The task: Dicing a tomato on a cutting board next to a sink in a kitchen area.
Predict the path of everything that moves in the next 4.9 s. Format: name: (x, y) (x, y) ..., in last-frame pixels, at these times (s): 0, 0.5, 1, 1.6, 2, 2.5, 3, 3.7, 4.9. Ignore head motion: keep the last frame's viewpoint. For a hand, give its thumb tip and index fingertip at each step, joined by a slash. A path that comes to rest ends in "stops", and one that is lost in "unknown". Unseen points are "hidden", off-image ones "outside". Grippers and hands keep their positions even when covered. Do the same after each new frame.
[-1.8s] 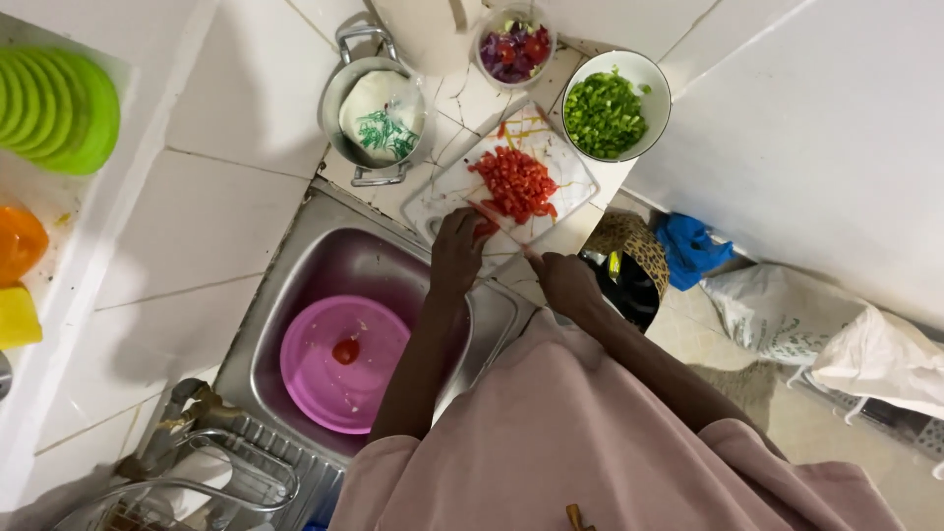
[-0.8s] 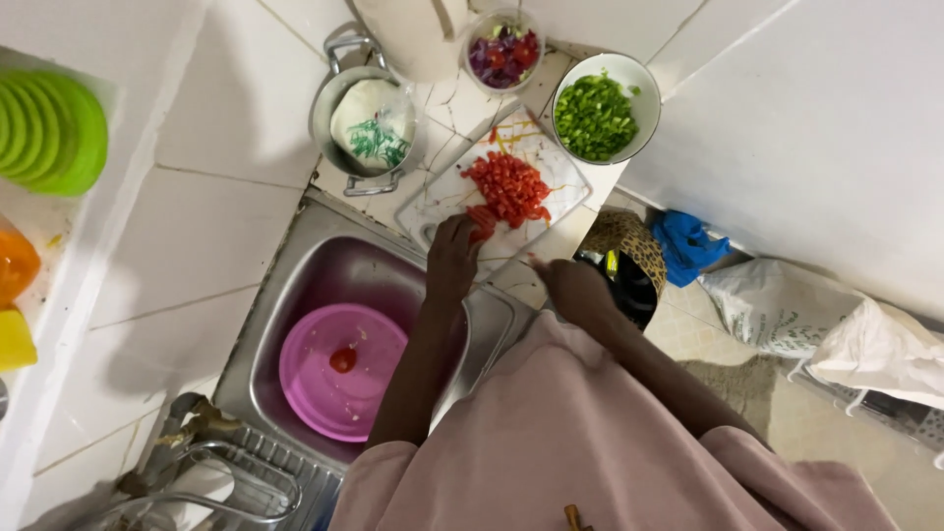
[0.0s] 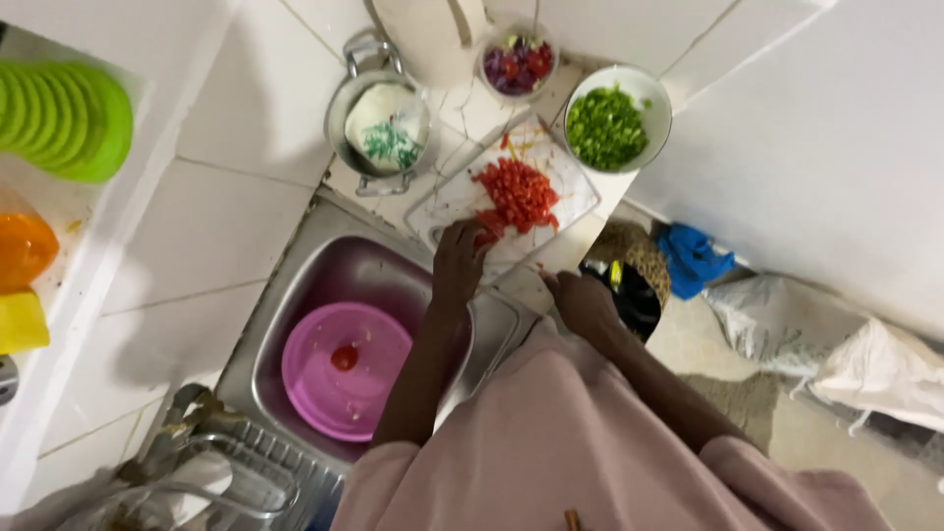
blue-handled kitchen knife: (531, 267) (523, 256) (542, 267) (513, 256) (520, 255) (516, 255) (551, 276) (498, 247) (483, 235)
right hand: (534, 267)/(554, 292) (536, 269)/(556, 300) (546, 279)/(565, 308) (515, 258)/(538, 294) (530, 261)/(550, 285) (528, 267)/(545, 295) (559, 285)/(581, 318) (502, 244)/(526, 280) (487, 236)/(510, 269)

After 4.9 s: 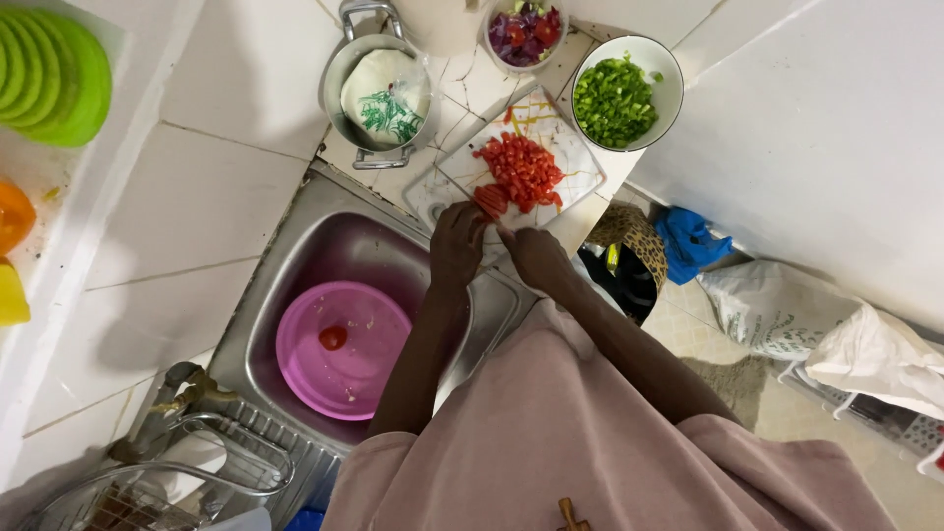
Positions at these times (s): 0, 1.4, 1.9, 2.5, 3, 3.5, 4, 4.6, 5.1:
blue-handled kitchen knife: (485, 214) (485, 217) (514, 239) (541, 238) (524, 239) (518, 226) (530, 224) (495, 207) (497, 205)
left hand: (486, 218)/(482, 211) (483, 218)/(478, 216) (475, 221)/(473, 219) (486, 221)/(482, 191) (498, 221)/(481, 190) (487, 218)/(466, 188) (494, 216)/(480, 186) (494, 205)/(486, 195) (491, 205)/(487, 196)
right hand: (490, 215)/(512, 250) (487, 223)/(515, 257) (521, 254)/(554, 277) (556, 253)/(571, 294) (530, 257)/(543, 283) (529, 243)/(544, 272) (533, 234)/(550, 263) (495, 209)/(518, 240) (501, 208)/(521, 235)

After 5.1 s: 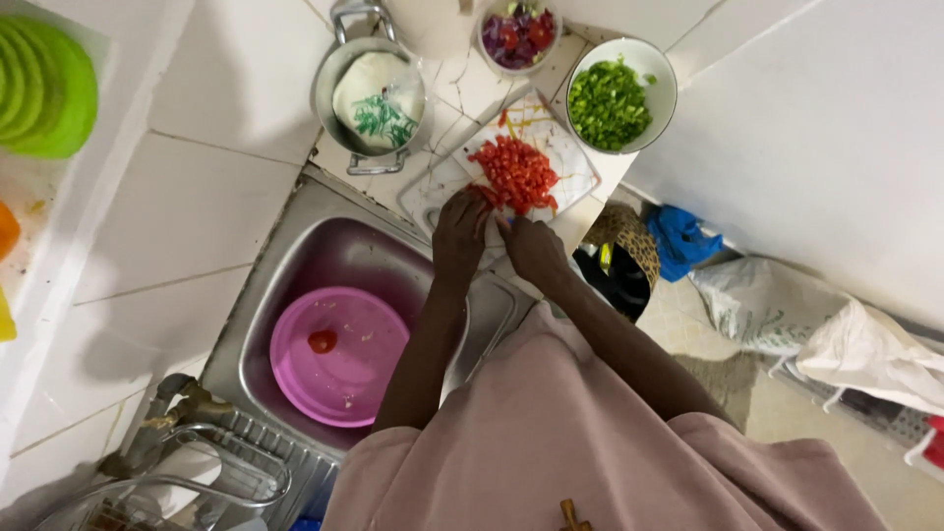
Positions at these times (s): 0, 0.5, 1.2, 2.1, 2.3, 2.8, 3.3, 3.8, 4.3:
blue-handled kitchen knife: (493, 209) (528, 239) (509, 241) (488, 220) (477, 215) (515, 239) (508, 233) (509, 243) (483, 227)
left hand: (488, 210)/(483, 201) (488, 214)/(478, 201) (481, 211)/(474, 204) (478, 214)/(471, 207) (475, 213)/(467, 207) (476, 217)/(469, 212) stops
right hand: (497, 213)/(517, 239) (529, 247)/(553, 275) (512, 254)/(534, 280) (497, 234)/(521, 265) (480, 223)/(507, 251) (517, 252)/(547, 268) (508, 238)/(535, 264) (516, 254)/(536, 280) (485, 233)/(511, 258)

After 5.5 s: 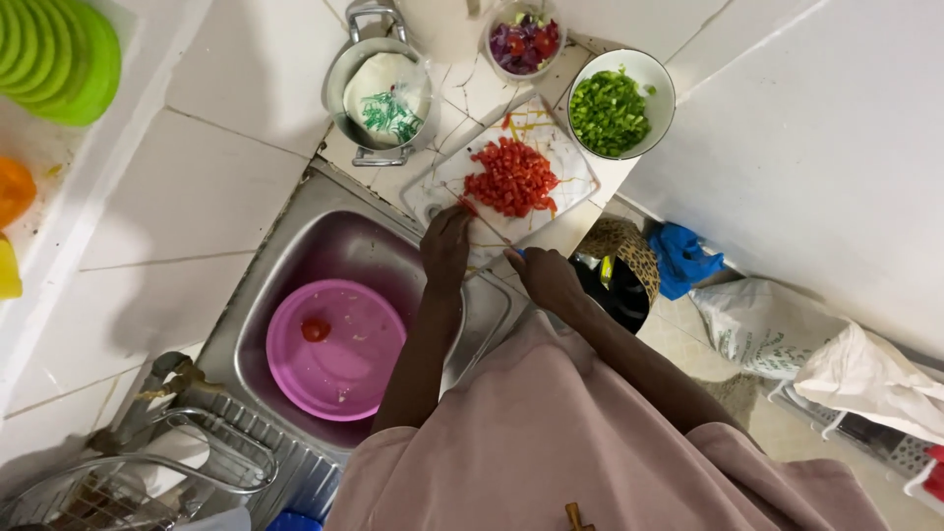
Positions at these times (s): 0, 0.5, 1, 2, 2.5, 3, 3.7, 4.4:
blue-handled kitchen knife: (501, 239) (494, 237) (535, 234) (511, 227) (534, 214) (566, 206) (526, 235) (518, 235)
cut tomato piece: (466, 207) (467, 205) (459, 188) hidden hidden hidden hidden hidden
left hand: (469, 218)/(470, 213) (469, 214)/(468, 216) (465, 205)/(463, 201) (454, 216)/(449, 198) (463, 216)/(457, 196) (481, 182)/(488, 146) (364, 289)/(364, 282) (352, 312)/(342, 318)
right hand: (502, 250)/(528, 277) (489, 242)/(516, 270) (536, 239)/(557, 273) (517, 240)/(527, 272) (546, 232)/(546, 266) (586, 231)/(566, 266) (540, 265)/(561, 255) (531, 258)/(535, 239)

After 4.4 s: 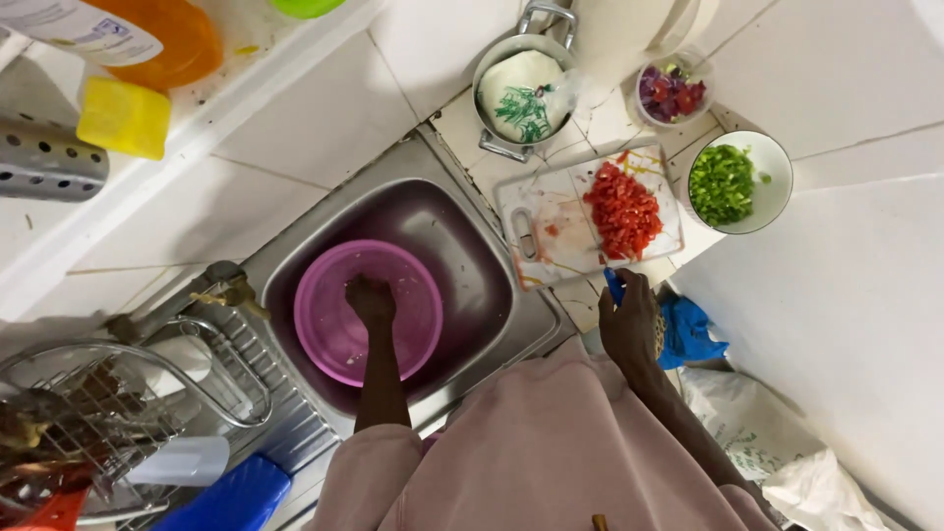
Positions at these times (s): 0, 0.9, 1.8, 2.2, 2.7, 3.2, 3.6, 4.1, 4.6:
blue-handled kitchen knife: (603, 261) (596, 254) (588, 275) (619, 250) (624, 245) (661, 191) (667, 183) (655, 236) (782, 71)
whole red tomato: (363, 286) (377, 307) (380, 303) (425, 279) (403, 297) (408, 288) (420, 282) (569, 203) (753, 79)
left hand: (387, 275)/(374, 278) (372, 295)/(373, 294) (394, 295)/(389, 301) (443, 286)/(426, 272) (396, 281)/(400, 272) (398, 272)/(400, 268) (413, 269)/(409, 262) (552, 190)/(559, 180) (728, 78)/(717, 59)
right hand: (610, 288)/(618, 271) (601, 281)/(608, 261) (611, 286)/(592, 290) (624, 273)/(620, 277) (640, 269)/(623, 275) (651, 210)/(660, 214) (637, 215)/(667, 213) (648, 244)/(644, 263) (769, 85)/(741, 128)

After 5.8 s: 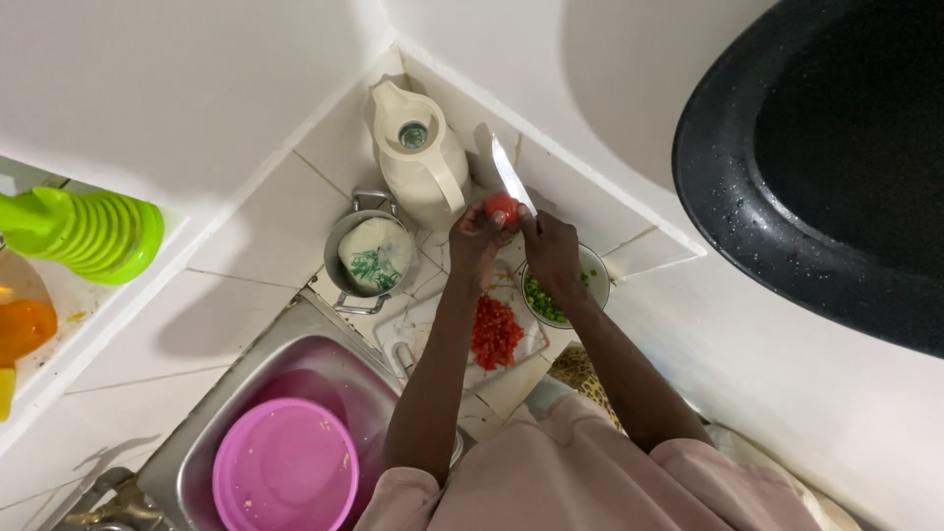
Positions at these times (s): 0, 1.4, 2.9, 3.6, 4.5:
blue-handled kitchen knife: (519, 195) (516, 203) (515, 222) (549, 268) (542, 278)
whole red tomato: (501, 211) (500, 215) (479, 232) (495, 221) (504, 223)
left hand: (503, 211)/(495, 196) (507, 223)/(485, 214) (475, 232)/(469, 212) (490, 229)/(485, 197) (512, 241)/(488, 212)
right hand: (523, 202)/(531, 241) (524, 210)/(514, 247) (524, 223)/(528, 267) (564, 277)/(576, 307) (551, 284)/(558, 329)

